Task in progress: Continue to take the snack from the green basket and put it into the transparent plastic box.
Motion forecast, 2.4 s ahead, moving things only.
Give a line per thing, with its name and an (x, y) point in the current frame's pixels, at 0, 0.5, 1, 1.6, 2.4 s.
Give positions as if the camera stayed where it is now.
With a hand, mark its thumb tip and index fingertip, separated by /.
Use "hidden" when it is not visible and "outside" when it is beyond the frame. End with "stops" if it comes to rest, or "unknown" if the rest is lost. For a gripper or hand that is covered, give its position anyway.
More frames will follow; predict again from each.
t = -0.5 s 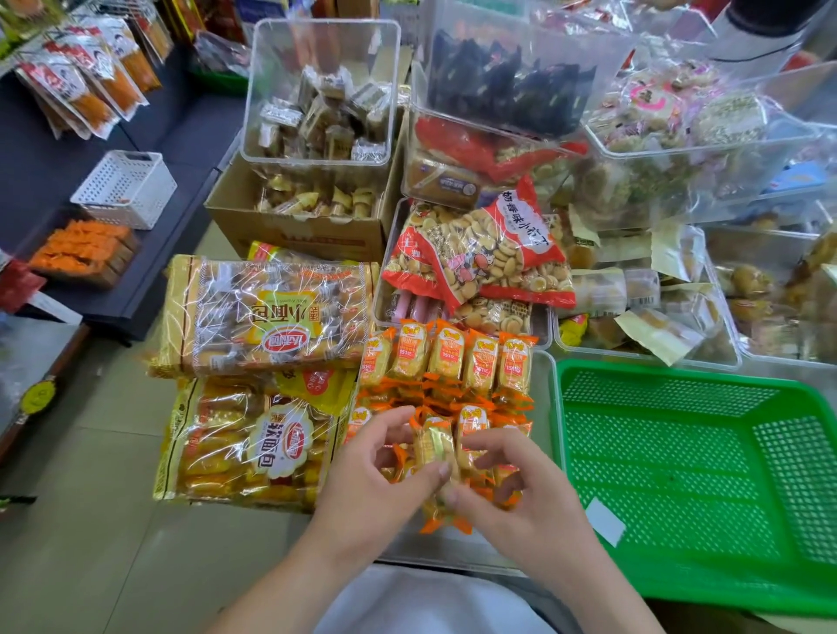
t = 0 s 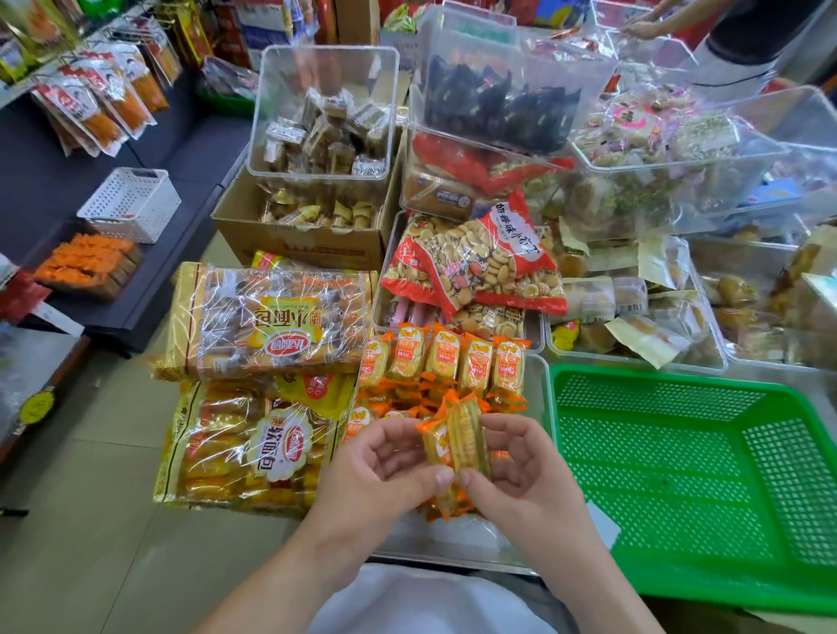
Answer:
small orange-wrapped cake snack: (468, 442) (519, 456) (525, 454) (519, 451) (503, 449)
left hand: (448, 481)/(428, 434) (425, 437)/(412, 414) (432, 423)/(412, 395) (429, 427)/(424, 402) (410, 448)/(408, 427)
right hand: (461, 484)/(479, 433) (514, 456)/(514, 444) (535, 463)/(539, 441) (510, 411)/(540, 410) (518, 423)/(524, 423)

